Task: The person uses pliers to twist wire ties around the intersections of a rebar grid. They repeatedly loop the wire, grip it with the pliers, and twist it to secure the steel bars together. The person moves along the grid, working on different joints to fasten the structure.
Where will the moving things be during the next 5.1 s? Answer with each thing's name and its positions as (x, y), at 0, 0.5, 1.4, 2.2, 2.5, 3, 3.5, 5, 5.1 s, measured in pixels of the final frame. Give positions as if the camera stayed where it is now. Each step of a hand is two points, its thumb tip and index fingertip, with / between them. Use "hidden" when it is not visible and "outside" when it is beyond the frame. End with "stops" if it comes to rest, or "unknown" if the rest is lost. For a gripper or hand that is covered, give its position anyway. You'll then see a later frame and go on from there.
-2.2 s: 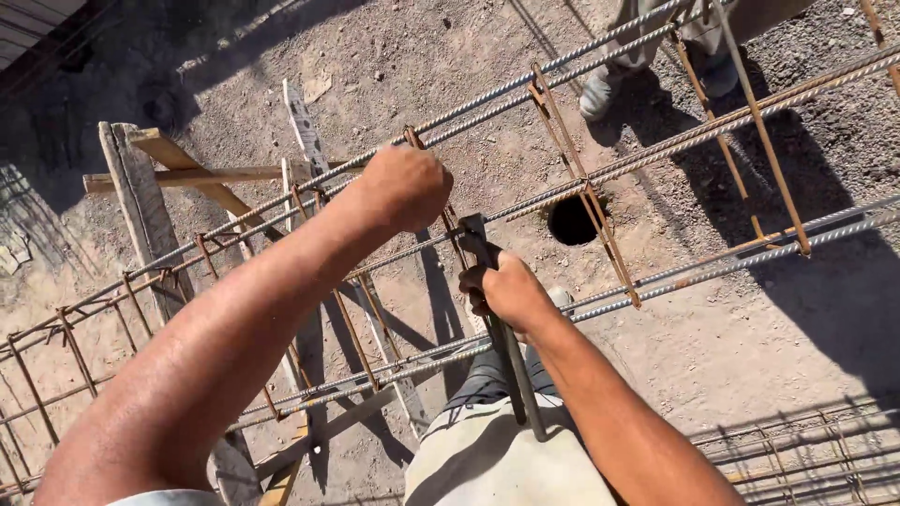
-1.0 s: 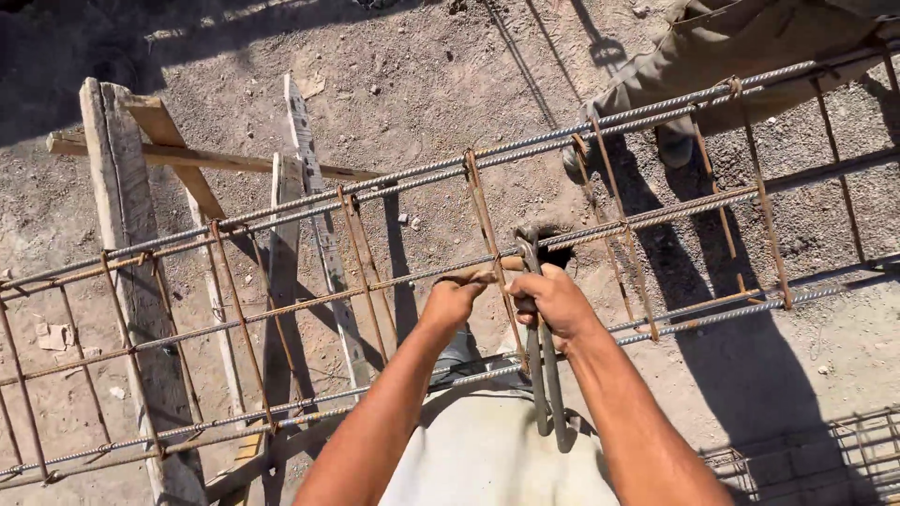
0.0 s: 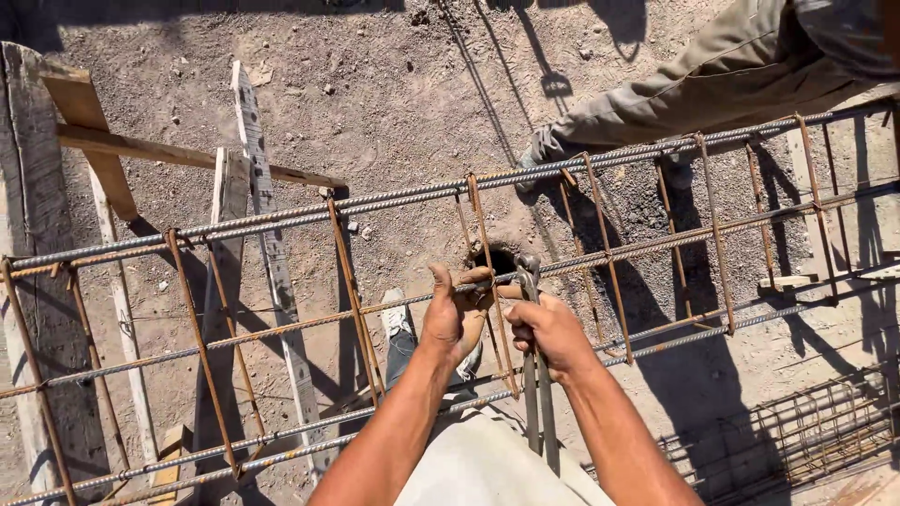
long-handled steel pliers: (536, 360) (530, 318) (792, 152) (725, 317) (698, 245) (674, 190) (657, 196) (596, 204) (603, 207)
thin tie wire: (489, 287) (492, 269) (509, 268) (556, 281) (570, 365) (573, 349) (556, 357) (645, 346) (647, 346)
left hand: (438, 270)/(483, 272) (481, 274)/(489, 245) (534, 259)/(532, 249) (546, 260)/(553, 263) (532, 251)/(558, 259) (536, 241)/(549, 275) (529, 252)/(518, 296) (573, 265)/(574, 244) (575, 258)/(592, 219)
right hand: (512, 311)/(516, 311) (513, 249)/(500, 255) (751, 57)/(711, 45) (691, 320)/(670, 270) (669, 249)/(598, 227) (611, 226)/(575, 222) (584, 227)/(562, 211) (608, 194)/(623, 89) (615, 216)/(629, 78)

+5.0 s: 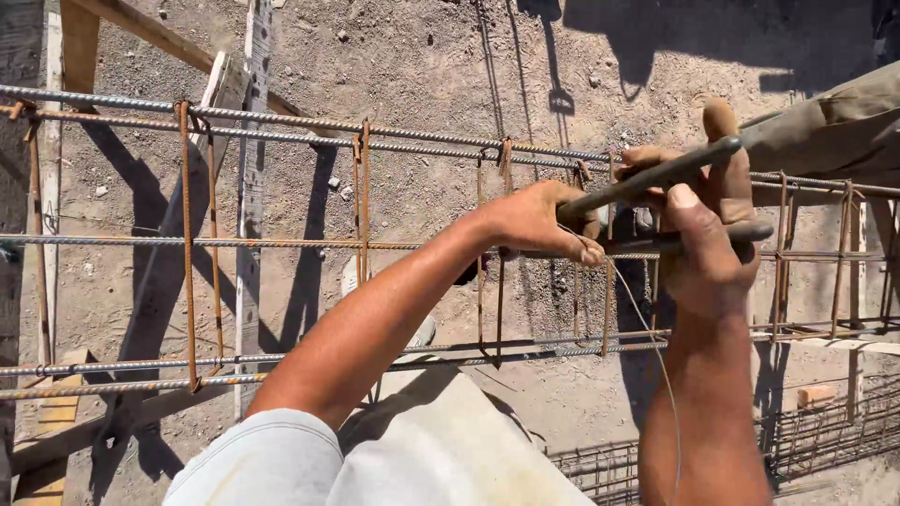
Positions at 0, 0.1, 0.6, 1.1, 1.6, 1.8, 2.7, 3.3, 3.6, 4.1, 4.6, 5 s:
long-handled steel pliers: (640, 211) (648, 214) (650, 236) (649, 177) (562, 77) (617, 113) (618, 151) (645, 179) (594, 119) (577, 105) (605, 163) (569, 186)
thin tie wire: (652, 337) (656, 337) (635, 356) (603, 324) (550, 270) (488, 274) (537, 102) (551, 106) (516, 138) (483, 125) (570, 99) (493, 131)
left hand: (593, 262)/(587, 247) (600, 255)/(610, 229) (590, 279)/(616, 219) (611, 249)/(624, 151) (536, 135)/(530, 133) (566, 178)/(564, 183) (706, 60)/(601, 107) (627, 155)/(620, 97) (598, 190)/(574, 122) (582, 158)/(552, 118) (547, 197)/(555, 181) (535, 235)/(548, 215)
right hand: (678, 199)/(713, 119) (680, 217)/(723, 112) (688, 267)/(694, 194) (726, 108)/(691, 126) (577, 6)/(569, 44) (696, 92)/(637, 37) (653, 180)/(617, 122) (678, 200)/(615, 166) (671, 62)/(608, 61) (639, 20)/(597, 39) (622, 144)/(702, 99) (632, 202)/(566, 148)

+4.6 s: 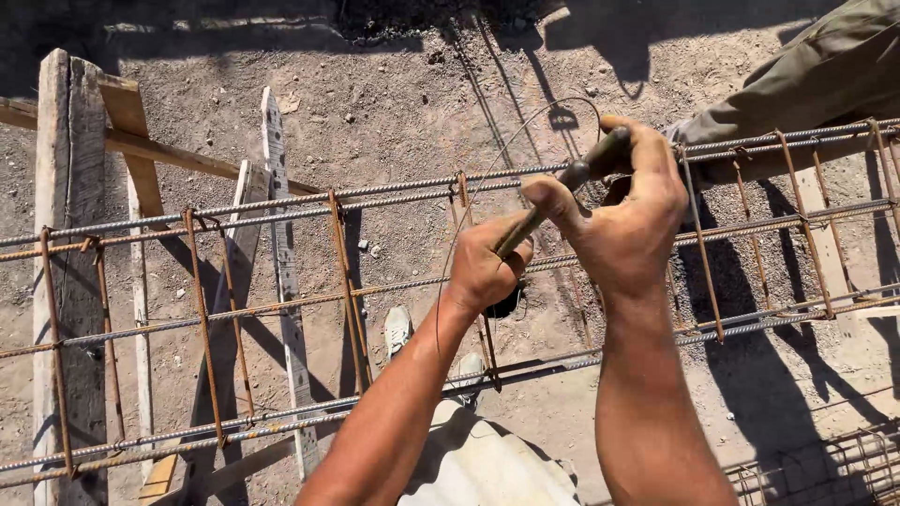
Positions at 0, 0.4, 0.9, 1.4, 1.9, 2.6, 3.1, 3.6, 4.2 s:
long-handled steel pliers: (548, 204) (526, 232) (523, 164) (498, 177) (529, 157) (614, 197) (402, 456) outside outside
thin tie wire: (495, 157) (438, 203) (479, 232) (444, 260) (437, 247) (506, 240) (586, 381) (634, 465) hidden
left hand: (520, 244)/(524, 226) (525, 280)/(537, 257) (537, 207)/(525, 191) (500, 226)/(498, 227) (505, 212)/(522, 174) (549, 305)/(529, 267) (375, 494)/(368, 436) outside (459, 502)/(453, 501)
right hand: (521, 196)/(609, 126) (539, 248)/(492, 206) (504, 103)/(511, 124) (484, 129)/(501, 126) (520, 83)/(555, 100) (749, 142)/(667, 136) (665, 389)/(658, 391) outside/(533, 480) outside

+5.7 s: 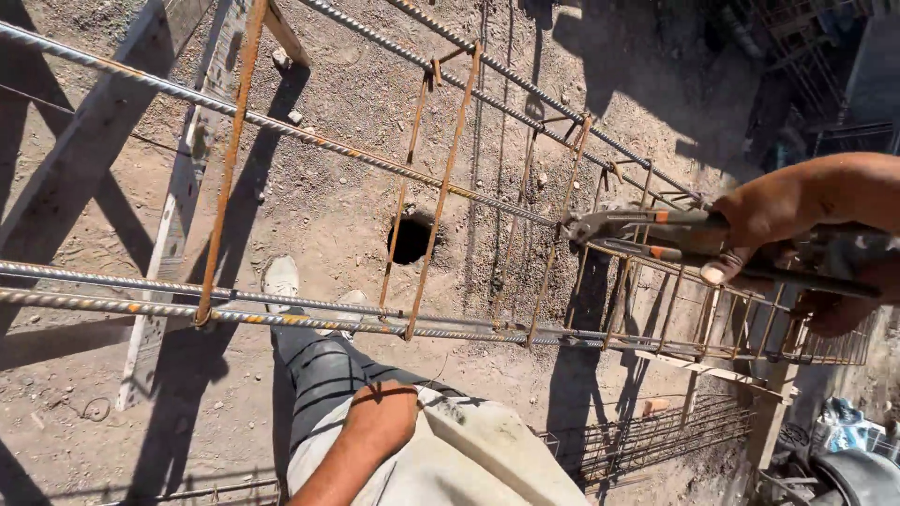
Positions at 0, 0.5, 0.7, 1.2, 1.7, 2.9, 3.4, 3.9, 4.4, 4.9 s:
long-handled steel pliers: (703, 242) (723, 244) (715, 249) (701, 296) (724, 335) (471, 401) (523, 410) (590, 374) (569, 298) (552, 279)
thin tie wire: hidden hidden hidden hidden hidden hidden (477, 412) (571, 298) (552, 212) (552, 206)
left hand: (407, 404)/(400, 408) (415, 409)/(411, 409) (415, 409)/(409, 413) (418, 412)/(407, 417) (399, 401)/(388, 405) (422, 396)/(401, 391) (463, 424)/(437, 433) (571, 281)/(573, 262) (549, 172)/(539, 169) (562, 177)/(551, 175)
right hand: (718, 276)/(716, 267) (751, 287)/(751, 225) (765, 248)/(780, 199) (748, 370)/(751, 323) (719, 339)/(723, 384) (479, 427)/(471, 399) (513, 438)/(502, 401) (571, 364)/(555, 323) (563, 246)/(557, 254) (550, 233)/(541, 231)

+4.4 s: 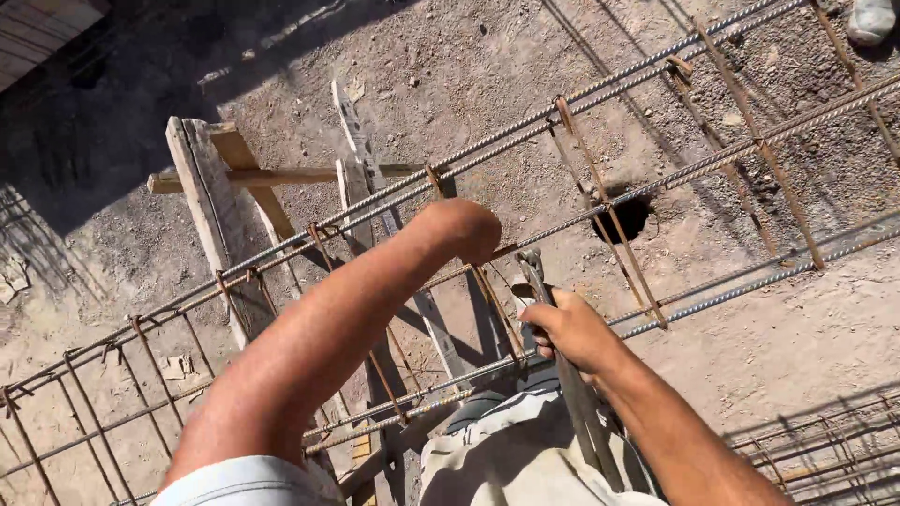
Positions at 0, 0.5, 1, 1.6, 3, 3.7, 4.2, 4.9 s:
long-handled steel pliers: (565, 363) (541, 346) (544, 338) (562, 336) (555, 345) (632, 321) (663, 299) (589, 252)
thin tie wire: (509, 274) (503, 270) (498, 266) (503, 295) (513, 286) (488, 308) (608, 378) (631, 403)
left hand: (490, 236)/(489, 233) (482, 247)/(477, 249) (469, 247)/(469, 248) (492, 307)/(498, 318) (506, 292)/(537, 283) (532, 280)/(552, 270) (506, 289)/(556, 290) (507, 282)/(559, 288)
right hand: (525, 311)/(528, 320) (511, 301)/(506, 301) (516, 294)/(510, 298) (527, 299)/(507, 291) (523, 289)/(511, 285) (525, 245)/(515, 205) (650, 344)/(643, 269) (568, 287)/(537, 258)

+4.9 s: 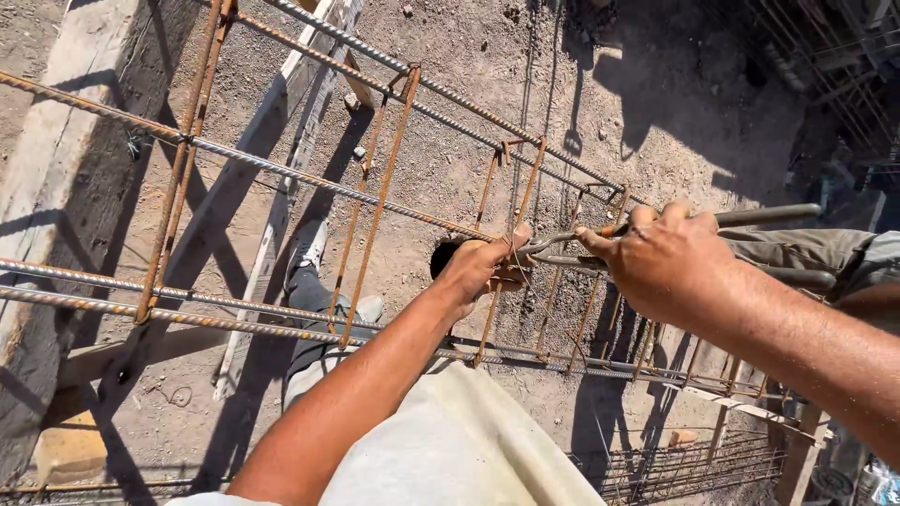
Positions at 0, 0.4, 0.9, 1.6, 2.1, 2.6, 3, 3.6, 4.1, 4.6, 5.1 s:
long-handled steel pliers: (668, 242) (670, 228) (667, 231) (672, 226) (637, 201) (643, 218) (674, 194) (660, 197) (634, 217) (598, 186) (613, 95)
thin tie wire: (574, 358) (587, 363) (583, 359) (589, 363) (624, 379) (704, 364) (779, 351) (765, 317) (708, 353) (741, 183) (744, 122)
left hand: (522, 233)/(528, 261) (526, 235)/(530, 262) (523, 235)/(528, 261) (529, 233)/(513, 272) (598, 344)/(565, 238) (613, 261)/(610, 212) (595, 236)/(583, 210) (586, 208)/(588, 198) (586, 254)/(596, 227) (597, 207)/(583, 197) (580, 150)/(577, 108)
right hand: (633, 258)/(579, 229) (619, 247)/(594, 208) (635, 247)/(609, 200) (633, 232)/(637, 204) (629, 208)/(631, 213) (653, 248)/(679, 195) (837, 173)/(781, 125) (847, 211)/(742, 135) (708, 214)/(671, 165) unknown

